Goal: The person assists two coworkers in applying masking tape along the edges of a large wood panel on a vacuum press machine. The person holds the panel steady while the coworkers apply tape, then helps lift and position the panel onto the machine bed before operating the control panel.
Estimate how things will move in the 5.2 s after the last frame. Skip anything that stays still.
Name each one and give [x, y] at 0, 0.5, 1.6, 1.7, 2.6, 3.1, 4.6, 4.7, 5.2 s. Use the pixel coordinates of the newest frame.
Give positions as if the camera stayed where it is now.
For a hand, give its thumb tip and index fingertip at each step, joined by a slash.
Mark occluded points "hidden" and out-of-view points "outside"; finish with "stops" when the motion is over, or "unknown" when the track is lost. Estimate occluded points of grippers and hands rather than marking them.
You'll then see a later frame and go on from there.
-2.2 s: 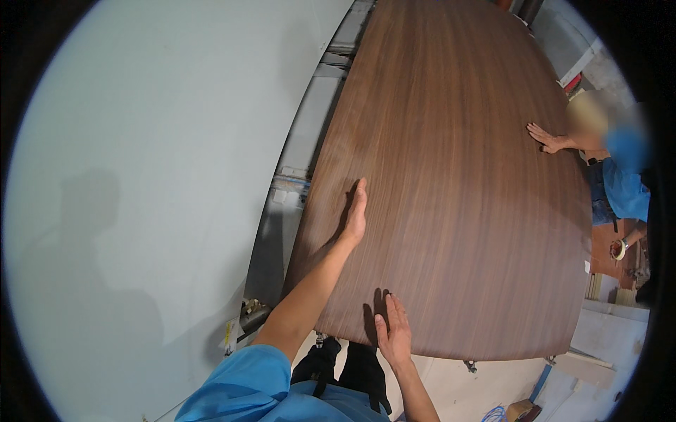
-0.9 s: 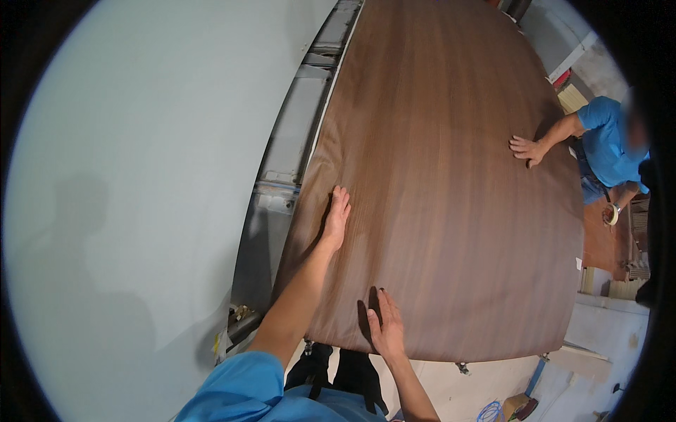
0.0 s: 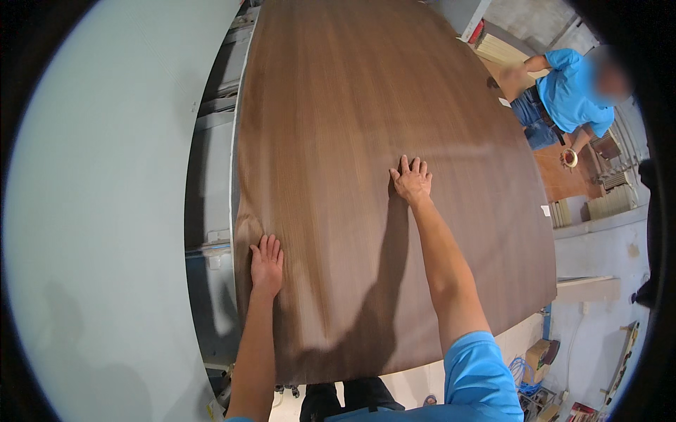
brown wood-grain film sheet: [359, 132] [359, 132] [337, 108] [336, 107] [370, 159] [411, 237] stops
left hand: [250, 245]/[266, 236] [250, 247]/[265, 238] [214, 235]/[214, 238] [214, 228]/[216, 232] [218, 281]/[206, 282] [323, 405]/[316, 393] [411, 335]/[410, 333] [413, 327]/[412, 326] [416, 327]/[413, 329]
right hand: [392, 170]/[406, 157] [430, 170]/[444, 161] [364, 287]/[370, 270] [362, 290]/[368, 275] [350, 348]/[362, 330] [365, 390]/[374, 378] [414, 335]/[420, 325] [410, 330]/[415, 319] [405, 324]/[408, 322]

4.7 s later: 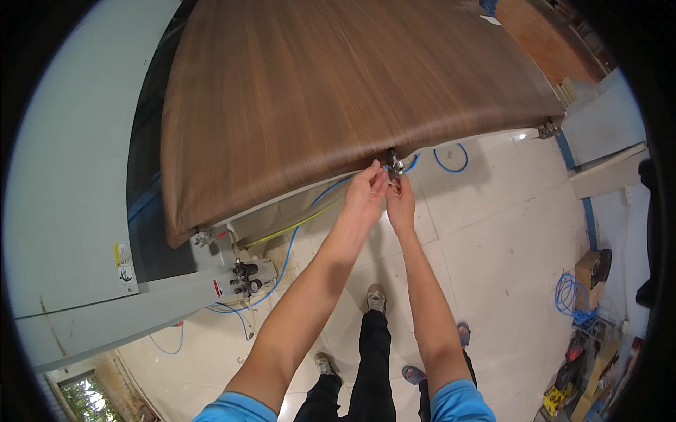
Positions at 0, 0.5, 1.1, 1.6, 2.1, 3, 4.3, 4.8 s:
metal valve with red lever: [394, 167] [395, 169] [394, 171] [395, 174] [396, 175] [398, 186] hidden hidden
left hand: [375, 164]/[376, 167] [381, 166]/[380, 174] [381, 165]/[382, 171] [380, 165]/[386, 173] [380, 166]/[385, 169] [379, 175]/[380, 178] outside outside
right hand: [387, 186]/[392, 174] [381, 183]/[385, 180] [381, 180]/[384, 183] [382, 182]/[387, 188] [406, 182]/[390, 179] [415, 161]/[401, 152] [207, 371]/[212, 370] [118, 368]/[115, 357]

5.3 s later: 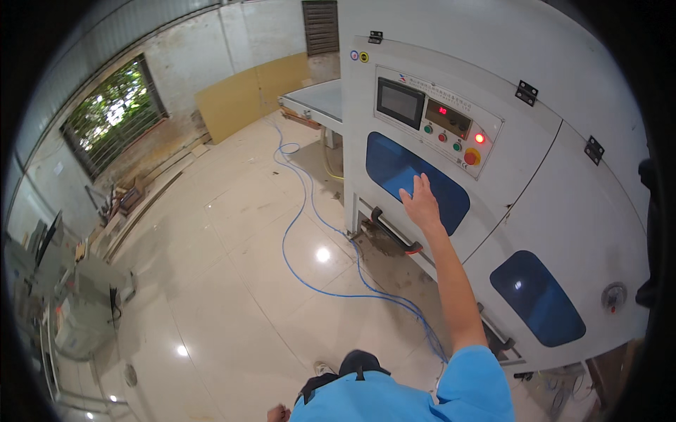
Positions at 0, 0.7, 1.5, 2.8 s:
left hand: [282, 401]/[285, 405] [247, 288]/[250, 293] [268, 218]/[268, 222] [276, 245]/[276, 250]
right hand: [403, 192]/[419, 176] [385, 143]/[403, 135] [369, 142]/[386, 138] [348, 236]/[361, 228]

